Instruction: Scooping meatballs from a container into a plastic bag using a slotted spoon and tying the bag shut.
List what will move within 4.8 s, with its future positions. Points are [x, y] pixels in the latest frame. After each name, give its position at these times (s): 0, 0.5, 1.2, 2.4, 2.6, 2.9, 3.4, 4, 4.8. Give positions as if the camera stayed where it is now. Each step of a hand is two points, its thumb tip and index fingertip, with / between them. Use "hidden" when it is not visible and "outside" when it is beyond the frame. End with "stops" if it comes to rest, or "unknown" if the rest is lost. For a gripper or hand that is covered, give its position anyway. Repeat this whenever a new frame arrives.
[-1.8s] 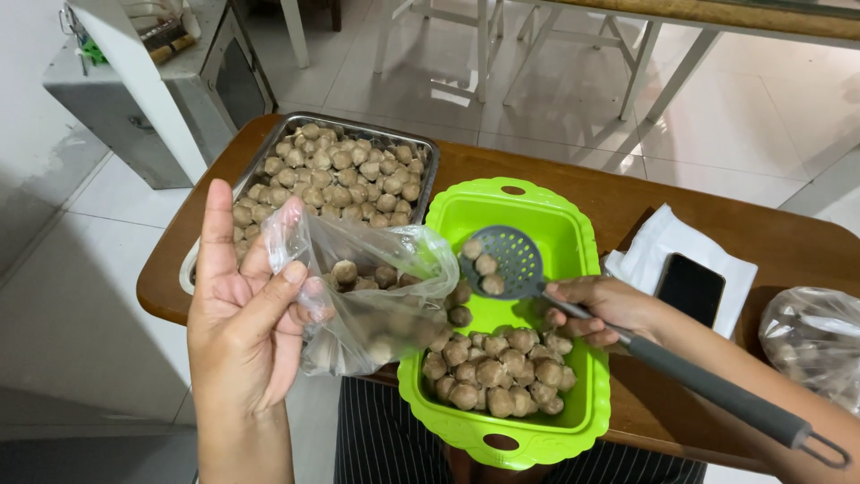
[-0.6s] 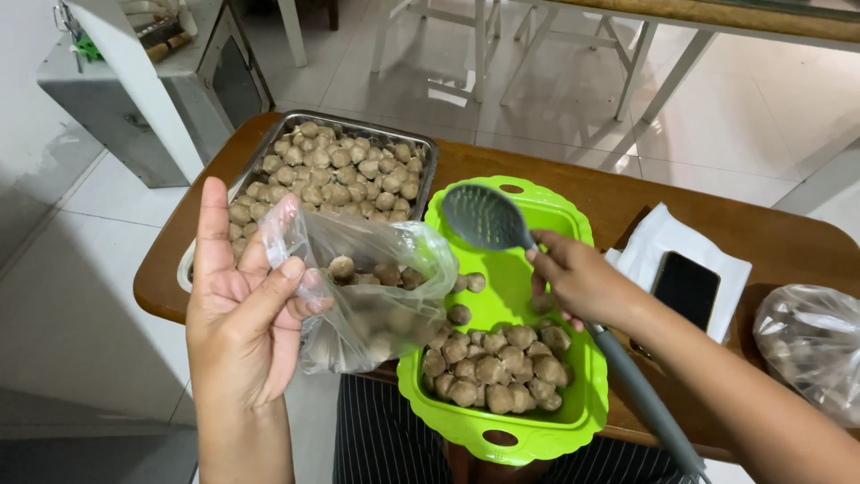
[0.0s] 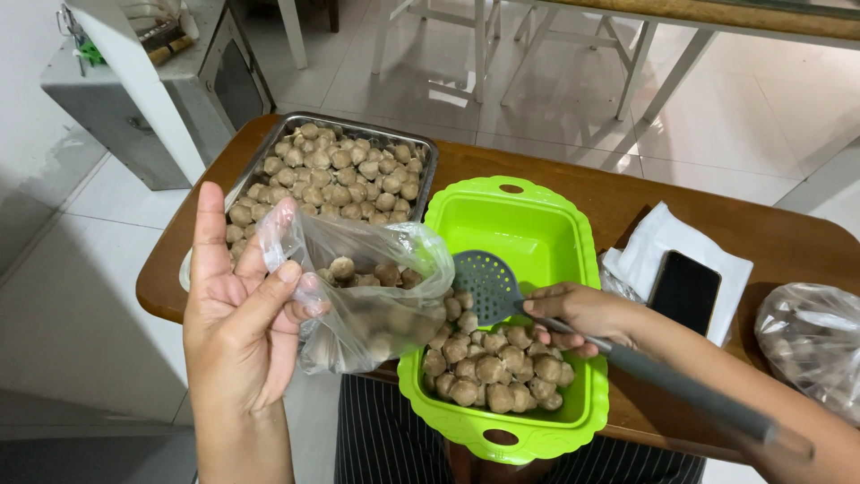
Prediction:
gray slotted spoon: [591, 342] [603, 343] [633, 290] [599, 385] [579, 391] [561, 352] [609, 308] [594, 329] [588, 339]
scoop of three meatballs: [461, 309] [460, 306] [470, 204] hidden hidden hidden hidden hidden hidden
scoop of three meatballs: hidden hidden hidden hidden hidden hidden [483, 250] [450, 286] [453, 314]
right hand: [526, 309]/[526, 326] [532, 313]/[539, 328] [553, 239]/[563, 265] outside/[596, 364] outside/[591, 373] [621, 412]/[563, 337] [564, 265]/[565, 235] [541, 284]/[531, 277] [522, 313]/[509, 320]

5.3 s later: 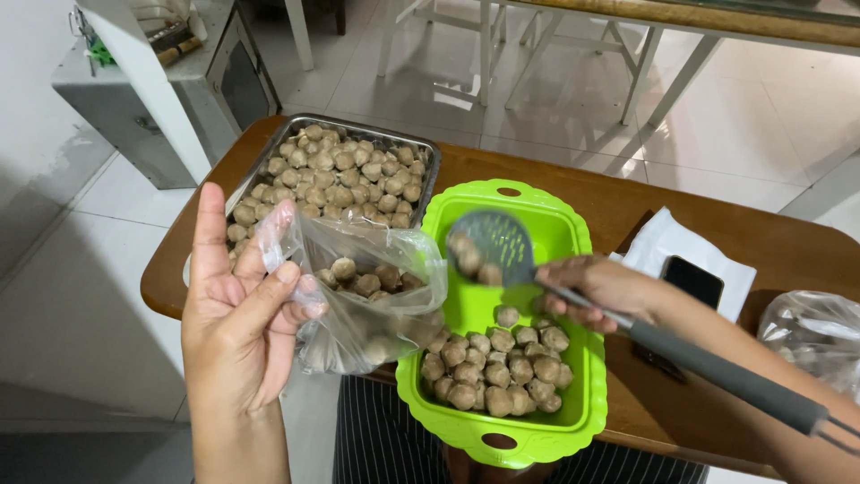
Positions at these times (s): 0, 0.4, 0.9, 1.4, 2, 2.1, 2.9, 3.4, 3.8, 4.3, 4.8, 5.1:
gray slotted spoon: [611, 317] [513, 305] [580, 307] [557, 319] [554, 338] stops
clear plastic bag of meatballs: [360, 297] [358, 299] [358, 299] [357, 299] [359, 299] [349, 303] [442, 303] [511, 292] [511, 286] [505, 295] [511, 294] [515, 298]
scoop of three meatballs: [472, 261] [373, 240] hidden hidden hidden hidden hidden hidden hidden hidden hidden hidden
left hand: [289, 275]/[208, 191] [291, 269]/[208, 191] [285, 270]/[205, 192] [288, 274]/[208, 193] [262, 281]/[206, 191] [248, 277]/[210, 183] [305, 125]/[313, 156] [507, 224]/[503, 212] [521, 228]/[532, 205] [520, 250]/[504, 242] [522, 257]/[513, 249] [522, 274]/[508, 272]
right hand: [542, 278]/[546, 304] [461, 253]/[432, 234] [535, 249]/[522, 233] [513, 269]/[525, 227] [435, 182]/[437, 203] [420, 190]/[426, 211] [622, 151]/[613, 160] [591, 237]/[581, 227] [548, 234]/[542, 188] [532, 253]/[522, 216] [548, 236]/[547, 245] [552, 228]/[541, 234]

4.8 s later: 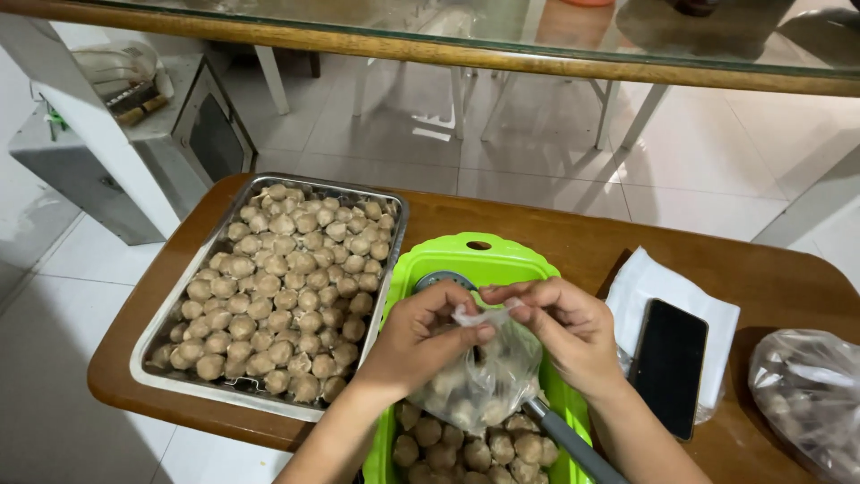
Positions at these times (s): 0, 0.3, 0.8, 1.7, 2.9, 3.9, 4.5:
left hand: [490, 333]/[480, 325] [491, 354]/[476, 351] [468, 345]/[475, 332] [437, 330]/[444, 328] [465, 344]/[478, 314] [472, 359]/[473, 301] [475, 353]/[468, 340]
right hand: [516, 309]/[515, 318] [519, 300]/[509, 305] [484, 325]/[473, 322] [511, 336]/[509, 340] [495, 352]/[487, 352] [489, 351]/[472, 349] [477, 362]/[464, 323]

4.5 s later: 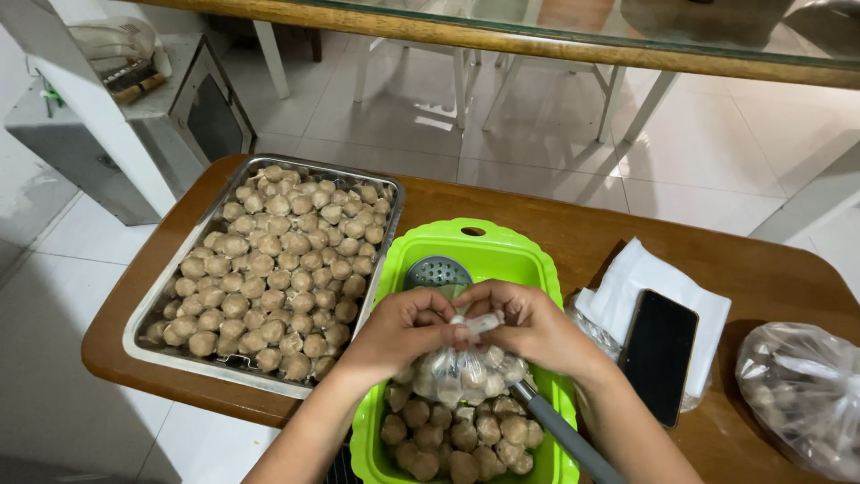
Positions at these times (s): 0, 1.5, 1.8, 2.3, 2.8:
left hand: [467, 334]/[461, 322] [462, 321]/[459, 313] [464, 323]/[464, 319] [459, 316]/[456, 324] [446, 309]/[445, 318]
right hand: [469, 343]/[457, 305] [465, 329]/[455, 314] [463, 340]/[460, 331] [459, 336]/[469, 321] [497, 347]/[506, 362]

